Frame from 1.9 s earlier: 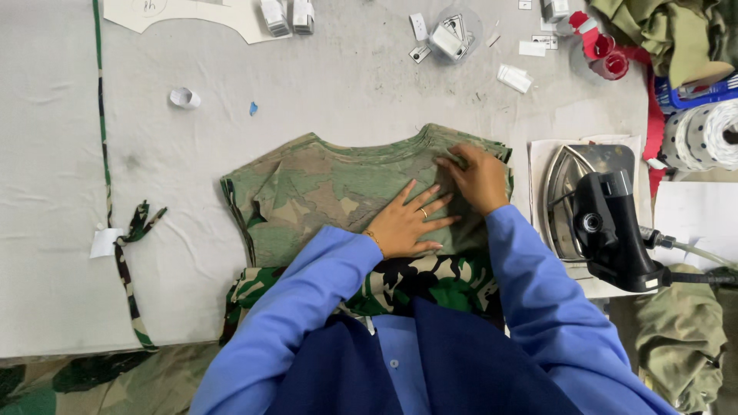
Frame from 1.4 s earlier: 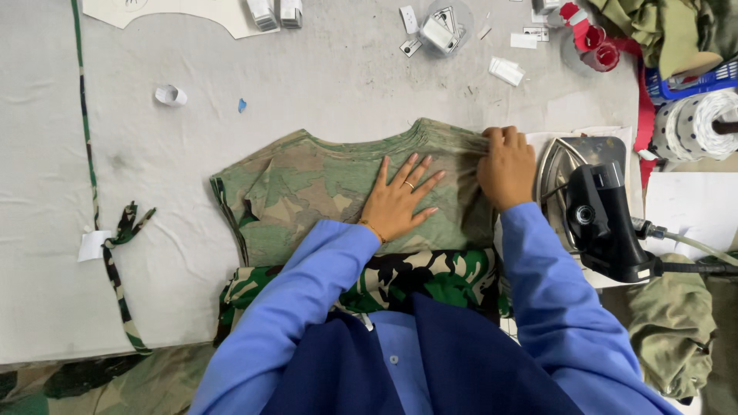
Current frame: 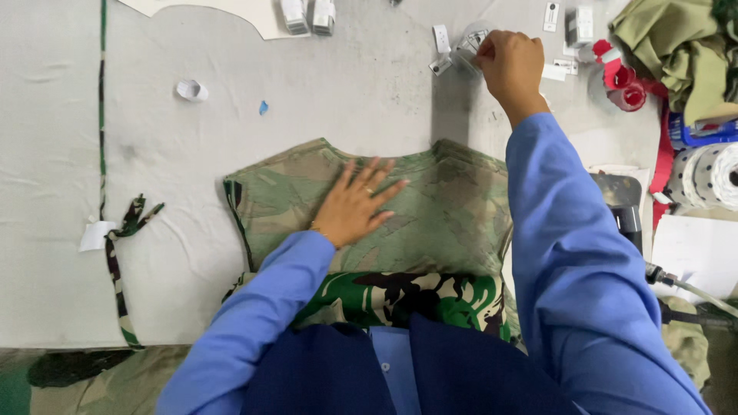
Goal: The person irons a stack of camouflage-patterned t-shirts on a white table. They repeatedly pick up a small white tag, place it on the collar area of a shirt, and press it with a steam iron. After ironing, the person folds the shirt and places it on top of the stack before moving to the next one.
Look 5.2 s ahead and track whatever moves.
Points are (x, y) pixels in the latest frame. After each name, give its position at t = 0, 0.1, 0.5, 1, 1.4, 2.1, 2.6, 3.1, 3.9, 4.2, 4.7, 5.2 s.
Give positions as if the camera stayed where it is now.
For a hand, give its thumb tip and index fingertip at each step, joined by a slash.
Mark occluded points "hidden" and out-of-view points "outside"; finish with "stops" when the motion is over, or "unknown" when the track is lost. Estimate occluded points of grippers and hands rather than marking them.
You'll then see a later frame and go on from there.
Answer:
small white size tag: hidden hidden hidden (491, 51) (394, 180) (374, 196) (381, 199) (388, 190) (384, 210) (386, 227) (384, 204) (381, 202)
left hand: (395, 218)/(406, 182) (437, 243)/(456, 212) (462, 256)/(474, 226) (451, 270)/(452, 253) (411, 184)/(411, 178) (375, 191)/(387, 197) (384, 199)/(389, 192) (391, 192)/(389, 184) (381, 219)/(372, 194) (379, 225)/(367, 188) (364, 205)/(311, 163) (365, 210)/(312, 160)
right hand: (479, 61)/(483, 59) (483, 54)/(483, 54) (493, 46)/(489, 44) (492, 49)/(498, 49) (410, 197)/(408, 180) (415, 179)/(421, 169) (396, 207)/(388, 193) (405, 190)/(395, 194) (384, 208)/(385, 191) (393, 222)/(392, 215) (395, 204)/(420, 194) (392, 204)/(418, 196)

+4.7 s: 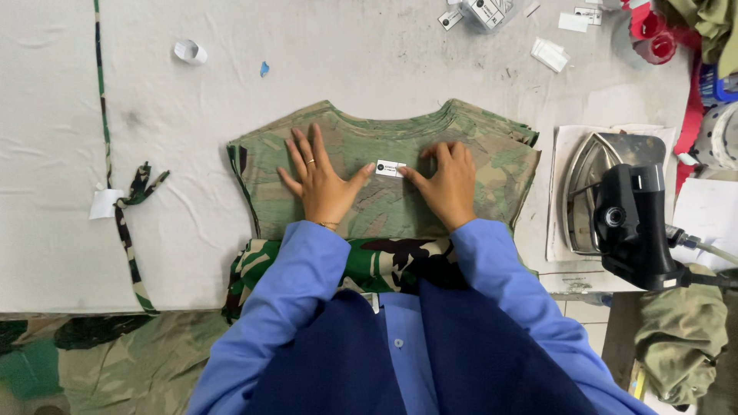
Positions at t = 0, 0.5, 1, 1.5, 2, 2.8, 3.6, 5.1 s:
black and silver steam iron: (623, 216) (623, 216) (623, 216) (617, 209) (382, 175) (612, 211) (629, 216) (629, 216)
left hand: (371, 172)/(316, 128) (372, 177)/(316, 125) (373, 176)/(318, 126) (267, 150)/(243, 136) (259, 144)/(248, 146) (322, 184)/(303, 160) (349, 280)/(354, 265) (292, 280)/(300, 269)
right hand: (402, 171)/(429, 160) (399, 171)/(427, 161) (399, 171)/(427, 163) (631, 171)/(647, 167) (363, 180)/(366, 161) (601, 177)/(642, 153) (431, 287)/(434, 273) (487, 287)/(480, 278)

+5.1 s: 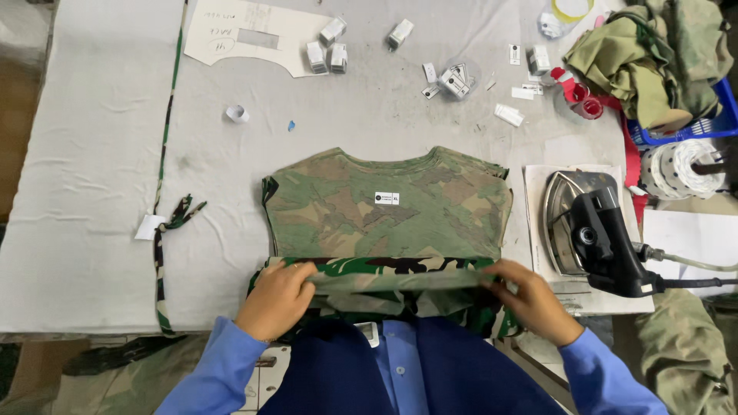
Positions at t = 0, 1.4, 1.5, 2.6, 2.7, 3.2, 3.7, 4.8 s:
camouflage t-shirt panel: (390, 278) (392, 204) (389, 203) (384, 207) stops
small white size tag: hidden hidden hidden hidden hidden (411, 175) (397, 229) (388, 197)
left hand: (308, 282)/(315, 277) (349, 199)/(335, 173) (328, 177)/(306, 152) (346, 271)/(333, 279) (349, 256)/(342, 260) (381, 211)/(377, 203) (395, 225)/(386, 188) (376, 203)/(336, 163)
right hand: (481, 292)/(474, 285) (445, 184)/(462, 158) (459, 158)/(479, 135) (462, 75)/(469, 77) (465, 69)/(469, 73) (417, 175)/(421, 167) (386, 217)/(393, 192) (399, 199)/(420, 189)

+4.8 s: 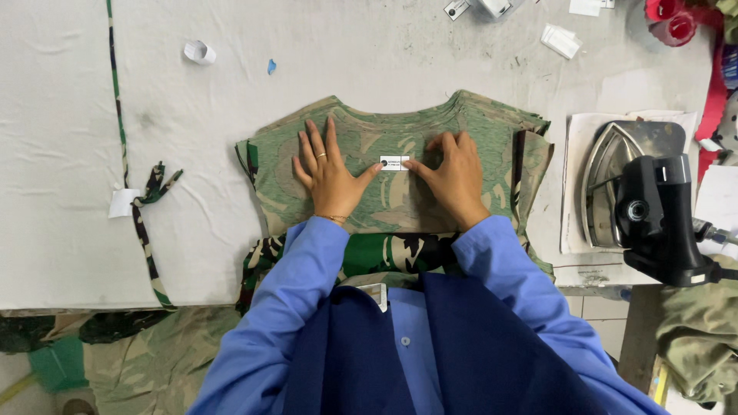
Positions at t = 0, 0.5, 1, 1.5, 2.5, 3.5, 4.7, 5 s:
black and silver steam iron: (647, 209) (647, 209) (647, 209) (639, 193) (500, 170) (644, 198) stops
camouflage t-shirt panel: hidden hidden hidden hidden hidden (407, 259) (389, 182) (389, 182)
left hand: (380, 169)/(330, 122) (381, 168)/(331, 122) (382, 166)/(338, 123) (300, 145)/(281, 119) (276, 135)/(271, 132) (386, 259)/(389, 245) (316, 138)/(298, 136) (316, 136)/(302, 136)
right hand: (408, 165)/(433, 151) (408, 166)/(434, 152) (411, 166)/(436, 152) (643, 161)/(690, 153) (482, 158)/(502, 129) (439, 272)/(452, 257) (459, 149)/(478, 138) (452, 141)/(470, 132)

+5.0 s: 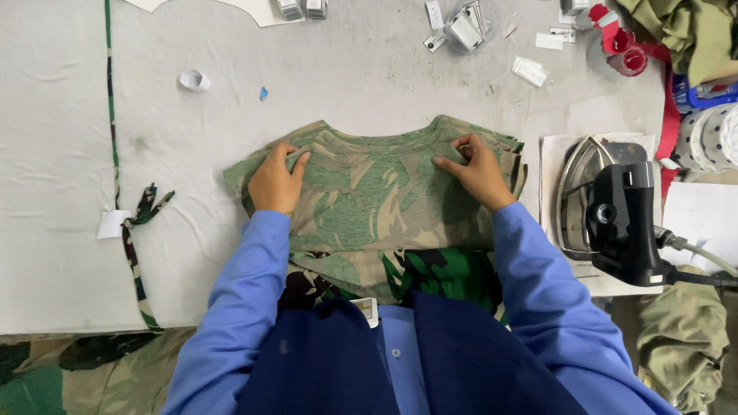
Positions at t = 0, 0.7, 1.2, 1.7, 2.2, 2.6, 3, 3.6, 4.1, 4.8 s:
small white size tag: hidden hidden hidden hidden hidden (478, 16) (385, 188) stops
left hand: (308, 156)/(294, 157) (312, 144)/(299, 144) (455, 199)/(462, 163) (382, 223)/(370, 181) (316, 163)/(288, 131) (316, 163)/(288, 130) (389, 197)/(384, 194) (372, 197)/(360, 173) (368, 191)/(315, 151) (370, 192)/(320, 152)
right hand: (437, 161)/(453, 153) (461, 148)/(471, 146) (473, 161)/(486, 151) (467, 103)/(470, 98) (482, 37)/(484, 31) (475, 37)/(481, 27) (396, 195)/(392, 186) (396, 190)/(399, 181) (395, 186)/(421, 173) (409, 183)/(435, 175)

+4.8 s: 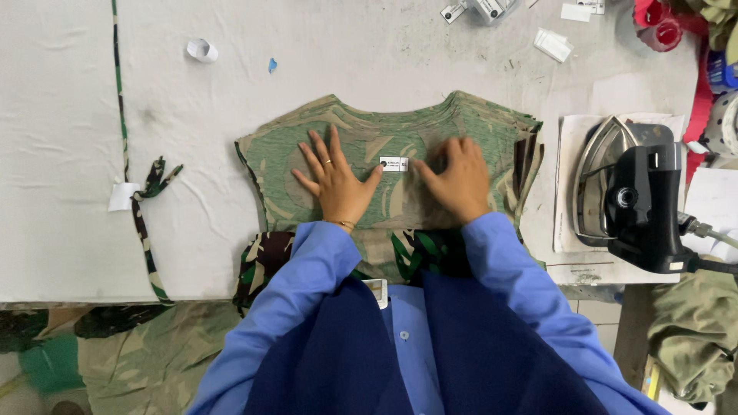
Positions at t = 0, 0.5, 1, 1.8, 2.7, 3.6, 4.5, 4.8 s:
black and silver steam iron: (632, 197) (629, 183) (374, 163) (629, 202) (634, 196) stops
camouflage t-shirt panel: hidden hidden hidden (383, 256) (386, 241) (392, 181) (381, 175) (381, 175)
clear plastic cup of tags: (494, 5) (494, 5) (494, 5) (494, 5) (494, 5) (494, 5) outside (467, 15)
left hand: (380, 172)/(330, 130) (292, 135)/(273, 124) (283, 128)/(274, 133) (393, 243)/(385, 241) (382, 198)/(370, 200) (300, 127)/(295, 128) (319, 139)/(293, 109) (320, 138)/(293, 109)
right hand: (421, 164)/(448, 156) (629, 142)/(654, 134) (337, 181)/(342, 144) (563, 164)/(600, 139) (421, 260)/(421, 244) (508, 135)/(508, 133) (500, 13)/outside (466, 28)/(486, 7)

